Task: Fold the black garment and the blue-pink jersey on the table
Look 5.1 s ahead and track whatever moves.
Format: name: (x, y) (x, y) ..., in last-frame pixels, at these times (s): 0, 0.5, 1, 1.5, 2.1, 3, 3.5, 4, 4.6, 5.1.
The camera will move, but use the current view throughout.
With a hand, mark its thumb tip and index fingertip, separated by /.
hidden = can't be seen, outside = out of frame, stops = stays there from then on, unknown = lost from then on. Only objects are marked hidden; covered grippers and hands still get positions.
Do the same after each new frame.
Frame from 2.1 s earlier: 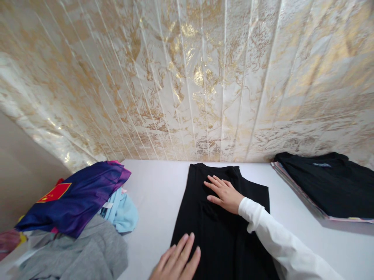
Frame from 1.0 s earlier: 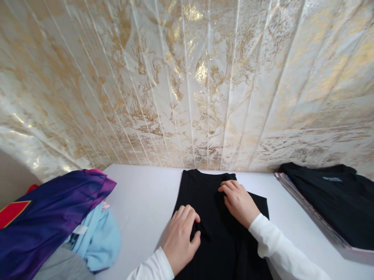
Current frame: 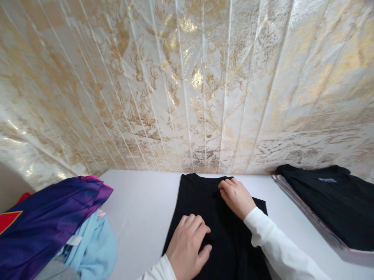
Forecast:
black T-shirt: (215, 229) (216, 228) (218, 227) (215, 235) (222, 225) (215, 223) (216, 224) (214, 223) (211, 228) (216, 233)
left hand: (206, 244)/(211, 237) (207, 243)/(214, 239) (209, 246)/(216, 243) (190, 218)/(199, 205) (202, 219)/(217, 218) (204, 202)/(195, 184) (193, 205)/(197, 184) (192, 205)/(202, 195) (190, 204)/(198, 196) (212, 233)/(215, 231)
right hand: (223, 189)/(220, 191) (216, 192)/(218, 193) (218, 191)/(219, 190) (197, 207)/(196, 191) (256, 199)/(256, 196) (227, 176)/(223, 175) (236, 181)/(228, 173) (232, 174)/(231, 178) (209, 208)/(204, 193) (210, 213)/(204, 196)

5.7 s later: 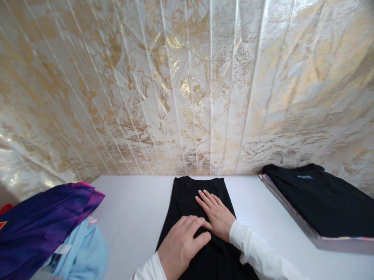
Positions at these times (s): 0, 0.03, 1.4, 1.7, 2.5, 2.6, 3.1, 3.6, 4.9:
black T-shirt: (207, 232) (208, 232) (198, 229) (199, 224) (201, 226) (204, 226) (210, 227) (204, 218) (199, 225)
left hand: (205, 238)/(211, 237) (206, 238)/(210, 237) (200, 247)/(203, 255) (191, 246)/(201, 242) (189, 252)/(198, 248) (192, 237)/(201, 236) (206, 236)/(206, 207) (220, 217)/(216, 195) (181, 187)/(186, 181)
right hand: (197, 223)/(196, 199) (197, 223)/(196, 199) (197, 221)/(193, 198) (186, 203)/(182, 200) (190, 201)/(183, 200) (198, 194)/(190, 192) (205, 205)/(205, 190) (229, 181)/(218, 175) (204, 200)/(203, 187)

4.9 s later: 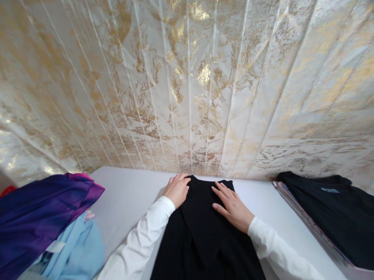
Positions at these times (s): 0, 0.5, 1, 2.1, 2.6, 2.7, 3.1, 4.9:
black T-shirt: (205, 232) (212, 240) (212, 247) (211, 239) (214, 245) (211, 244) (212, 248) outside
left hand: (187, 186)/(192, 181) (218, 262)/(233, 259) (228, 268)/(235, 272) outside outside outside outside outside/(198, 254)

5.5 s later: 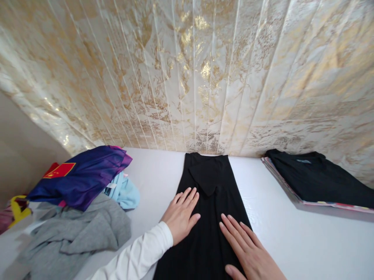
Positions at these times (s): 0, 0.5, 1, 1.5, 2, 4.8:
left hand: (200, 215)/(200, 194) (181, 250)/(194, 227) (189, 274)/(200, 237) (186, 269)/(187, 272) (186, 266)/(189, 260) (228, 189)/(230, 179)

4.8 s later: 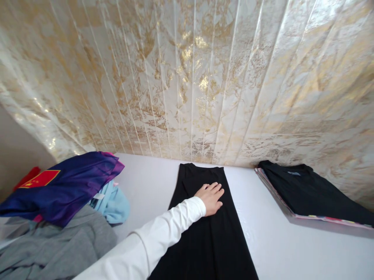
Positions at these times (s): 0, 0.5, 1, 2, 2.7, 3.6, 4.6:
black T-shirt: (205, 226) (203, 214) (203, 214) (205, 213) (206, 220) (205, 223) (206, 225)
left hand: (223, 201)/(226, 190) (225, 190)/(227, 180) (227, 188)/(227, 179) (200, 240)/(199, 207) (190, 253)/(197, 223) (192, 278)/(196, 239) outside

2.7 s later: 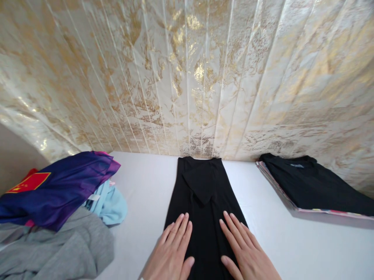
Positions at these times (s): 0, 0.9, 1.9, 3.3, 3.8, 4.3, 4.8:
left hand: (188, 252)/(195, 222) (191, 278)/(194, 239) outside (214, 216)/(216, 220) (224, 252)/(232, 241) (211, 201)/(214, 204) (212, 215)/(220, 212)
right hand: (224, 249)/(221, 220) (218, 275)/(217, 237) outside unknown

